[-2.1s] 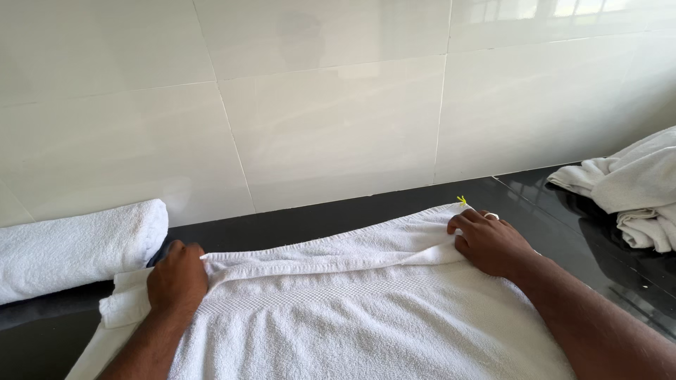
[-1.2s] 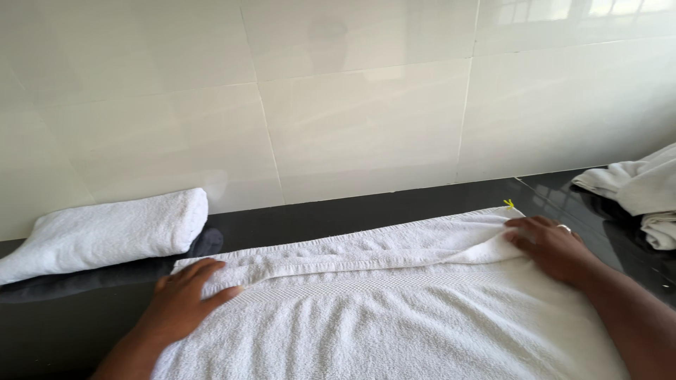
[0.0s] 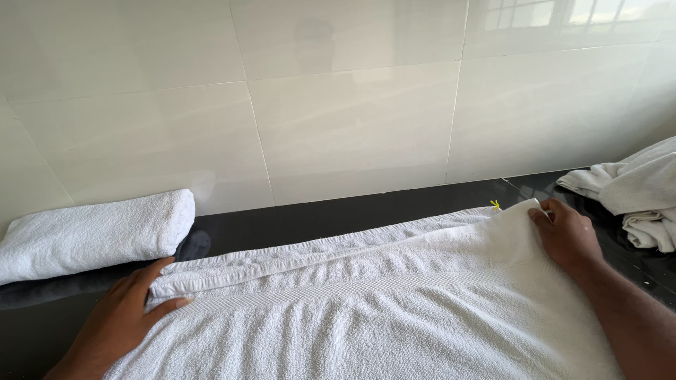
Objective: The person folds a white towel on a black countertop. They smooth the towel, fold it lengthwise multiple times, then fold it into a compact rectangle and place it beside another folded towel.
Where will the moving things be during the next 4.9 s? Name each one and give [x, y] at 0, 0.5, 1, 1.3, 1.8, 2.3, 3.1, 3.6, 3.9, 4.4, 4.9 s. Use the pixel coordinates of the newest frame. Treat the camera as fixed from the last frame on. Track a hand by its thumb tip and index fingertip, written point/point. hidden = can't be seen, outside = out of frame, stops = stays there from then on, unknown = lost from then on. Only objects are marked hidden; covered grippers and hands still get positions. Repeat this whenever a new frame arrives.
white bath towel with woven border: [364, 311] [362, 319] [363, 318] [361, 302] [349, 306] [351, 294] [361, 295] [350, 298] [356, 288] [352, 286] [354, 294]
left hand: [184, 297]/[169, 256] [162, 286]/[157, 279] [128, 281]/[140, 282] [154, 267]/[140, 291] [159, 275]/[151, 280] [153, 269]/[140, 276] [194, 250]/[187, 250] [276, 270]/[259, 245] [285, 251]/[267, 229] [314, 245]/[302, 218] [323, 257]/[304, 231]
right hand: [532, 210]/[539, 209] [531, 221]/[528, 223] [522, 178]/[522, 184] [498, 193]/[501, 192] [490, 208]/[498, 204] [497, 200]/[501, 202] [477, 213]/[475, 216] [464, 203]/[470, 200] [463, 195]/[470, 194] [401, 213]/[401, 206] [322, 253]/[329, 226]

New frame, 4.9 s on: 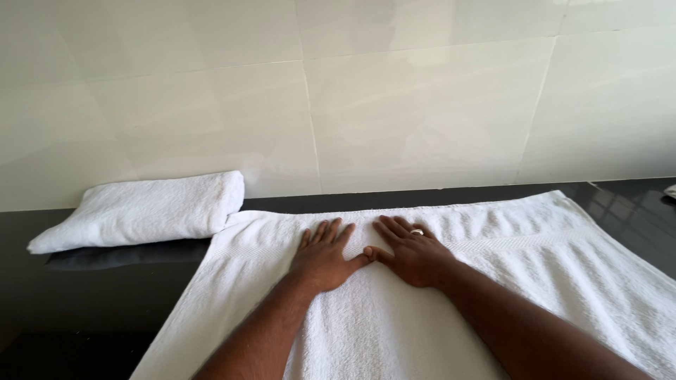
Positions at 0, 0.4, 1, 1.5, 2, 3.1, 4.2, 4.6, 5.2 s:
white bath towel with woven border: [401, 296] [388, 293] [390, 288] [394, 289] [400, 288] [398, 279] [400, 317] [400, 323] [390, 305]
left hand: [370, 252]/[350, 222] [305, 236]/[276, 215] [289, 228]/[261, 210] [292, 219]/[263, 204] [289, 214]/[261, 199] [281, 207]/[275, 209] [392, 312]/[364, 259] [309, 305]/[291, 263] [238, 284]/[215, 256]
right hand: [370, 248]/[377, 219] [402, 236]/[410, 209] [488, 211]/[503, 191] [493, 203]/[508, 183] [495, 197]/[535, 180] [491, 200]/[525, 183] [404, 305]/[417, 254] [475, 286]/[482, 244] [542, 247]/[557, 222]

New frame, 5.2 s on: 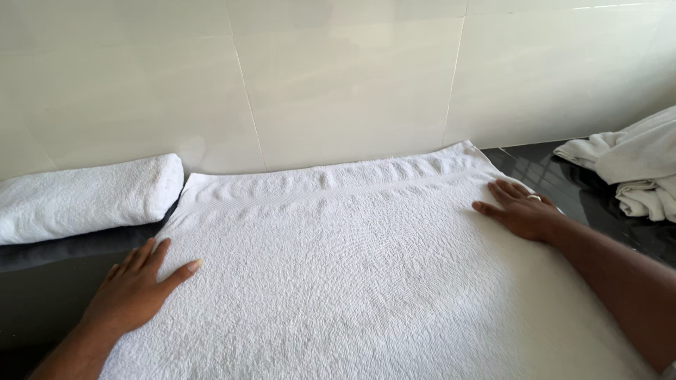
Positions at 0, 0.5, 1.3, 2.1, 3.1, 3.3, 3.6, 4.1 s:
white bath towel with woven border: [349, 274] [352, 282] [356, 305] [370, 333] [371, 317] [367, 307] [366, 315] [363, 258]
left hand: [191, 269]/[163, 244] [239, 271]/[226, 232] outside/[196, 331] outside outside outside outside [180, 235]/[180, 231]
right hand: [481, 207]/[494, 185] [440, 217]/[455, 193] [522, 291]/[532, 246] outside outside outside/[429, 354] outside/[560, 317] [551, 200]/[554, 172]

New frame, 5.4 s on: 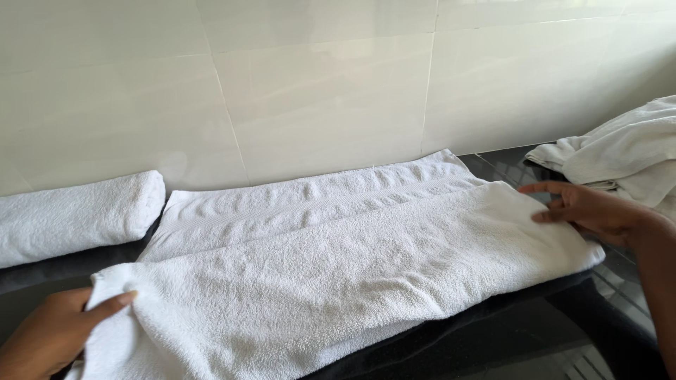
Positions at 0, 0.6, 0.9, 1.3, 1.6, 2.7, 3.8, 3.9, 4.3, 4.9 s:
white bath towel with woven border: [333, 259] [319, 262] [325, 267] [322, 264] [327, 272] [330, 272] [328, 273] [327, 269] [324, 268] [335, 263]
left hand: [129, 293]/[121, 307] [84, 272]/[98, 282] [93, 287]/[110, 298] [86, 291]/[100, 296] [102, 297]/[108, 302] [110, 299]/[94, 260] [107, 299]/[99, 272] [117, 312]/[106, 290] [118, 309]/[97, 283] [541, 340]/[505, 301]
right hand: [529, 211]/[524, 193] [545, 190]/[542, 169] [562, 193]/[557, 180] [581, 198]/[576, 187] [548, 216]/[560, 211] [512, 199]/[517, 172] [541, 194]/[545, 203] [531, 205]/[542, 204] [528, 209]/[539, 211] [596, 245]/[599, 259]

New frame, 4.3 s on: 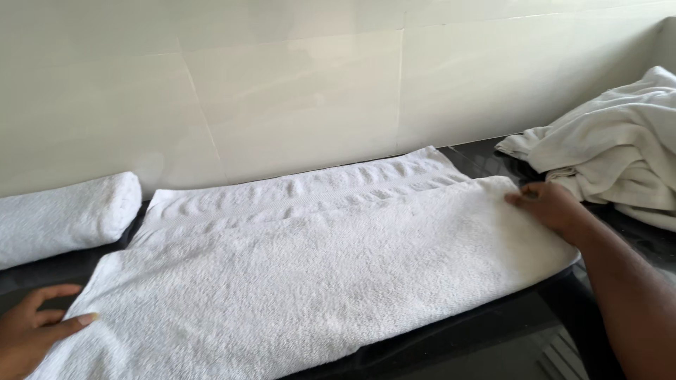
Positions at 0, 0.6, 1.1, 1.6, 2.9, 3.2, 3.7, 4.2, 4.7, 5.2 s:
white bath towel with woven border: [306, 264] [314, 259] [333, 253] [332, 240] [361, 244] [364, 244] [377, 245] [375, 251] [340, 272] [350, 271]
left hand: [95, 315]/[72, 290] [514, 326]/[480, 289] [482, 238]/[469, 243] [468, 220]/[459, 228] [438, 198]/[422, 198] [440, 204]/[416, 206] [417, 204]/[400, 211] [342, 220]/[318, 231] [147, 281]/[126, 282] [127, 261]/[119, 266]
right hand: [506, 198]/[517, 199] [571, 231]/[575, 244] [580, 243]/[568, 220] [541, 219]/[550, 185] [586, 231]/[574, 233] [599, 231]/[574, 241] [586, 249]/[595, 261] [563, 212]/[568, 217] [494, 192]/[509, 190] [515, 179]/[527, 187]

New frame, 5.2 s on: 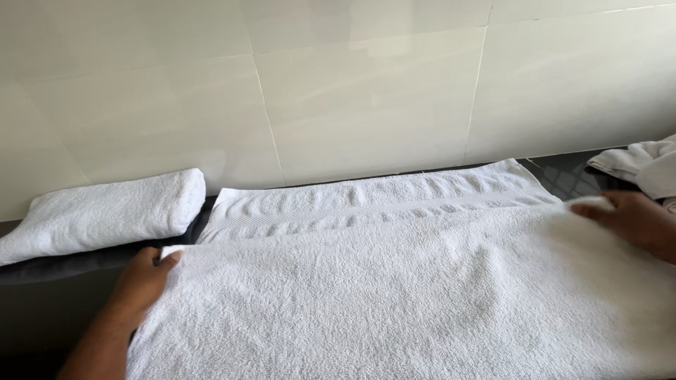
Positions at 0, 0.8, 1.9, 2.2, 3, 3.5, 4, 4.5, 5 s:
white bath towel with woven border: [386, 285] [387, 274] [379, 242] [378, 242] [378, 247] [380, 251] [380, 248] [373, 234] [376, 245]
left hand: [177, 252]/[170, 255] [175, 265]/[170, 266] [210, 201]/[200, 190] [213, 203]/[211, 197] [363, 221]/[352, 197] [307, 212]/[285, 194] [260, 199]/[230, 184] [366, 245]/[351, 216] [286, 268]/[269, 239]
right hand: [577, 204]/[590, 213] [589, 216]/[598, 198] [509, 160]/[502, 159] [517, 160]/[505, 161] [366, 219]/[359, 203] [413, 195]/[416, 176] [463, 180]/[477, 161] [368, 253]/[363, 220] [438, 246]/[440, 213]

